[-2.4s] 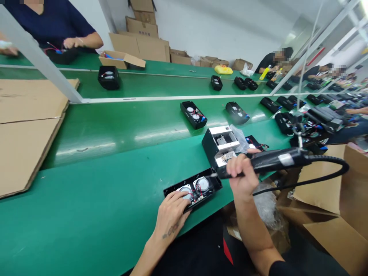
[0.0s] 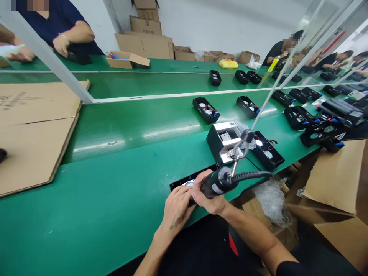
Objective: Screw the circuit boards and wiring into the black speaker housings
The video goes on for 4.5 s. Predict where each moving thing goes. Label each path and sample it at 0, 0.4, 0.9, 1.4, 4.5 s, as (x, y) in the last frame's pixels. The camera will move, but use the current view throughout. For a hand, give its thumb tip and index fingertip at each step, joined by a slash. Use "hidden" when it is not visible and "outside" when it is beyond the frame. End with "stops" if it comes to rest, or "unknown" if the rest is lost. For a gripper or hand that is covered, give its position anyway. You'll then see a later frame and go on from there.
black electric screwdriver: (214, 185) (209, 197) (271, 148) hidden (237, 149)
black speaker housing with silver drivers: (193, 184) (196, 183) (189, 188) (188, 189) (177, 148)
left hand: (193, 197)/(196, 192) (193, 199)/(197, 194) (185, 203)/(186, 196) (194, 204)/(196, 194) (182, 161)/(186, 162)
right hand: (191, 192)/(196, 184) (185, 203)/(189, 198) (247, 145)/(249, 142) unknown

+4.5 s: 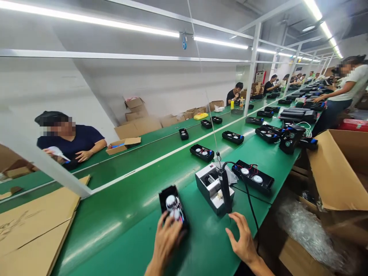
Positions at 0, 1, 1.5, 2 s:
black speaker housing with silver drivers: (173, 211) (169, 174) stops
black speaker housing with silver drivers: (253, 176) (253, 176) (245, 174) (290, 201)
left hand: (178, 225)/(182, 224) (173, 223)/(172, 213) stops
right hand: (230, 228)/(231, 217) (226, 232)/(226, 231) (252, 181)/(252, 164) (324, 210)/(286, 182)

